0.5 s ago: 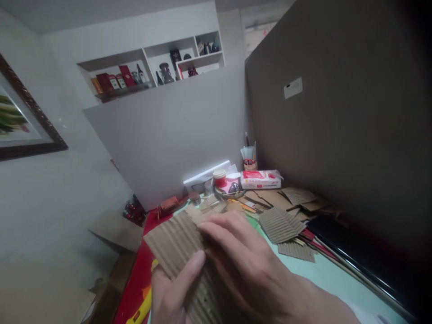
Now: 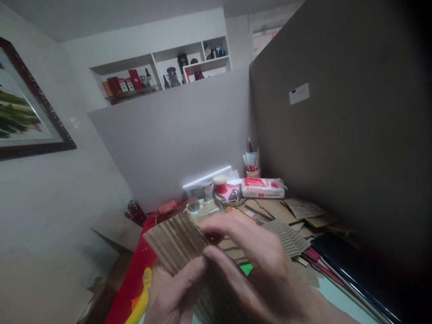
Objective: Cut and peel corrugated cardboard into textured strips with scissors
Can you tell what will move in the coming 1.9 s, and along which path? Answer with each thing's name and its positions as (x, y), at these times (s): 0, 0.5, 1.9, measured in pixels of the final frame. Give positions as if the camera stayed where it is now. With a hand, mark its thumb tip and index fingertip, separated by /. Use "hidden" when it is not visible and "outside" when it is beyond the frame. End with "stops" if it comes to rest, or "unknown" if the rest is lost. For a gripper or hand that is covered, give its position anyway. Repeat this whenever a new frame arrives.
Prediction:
right hand: (214, 246)/(202, 235) (220, 252)/(202, 251) (223, 246)/(214, 262)

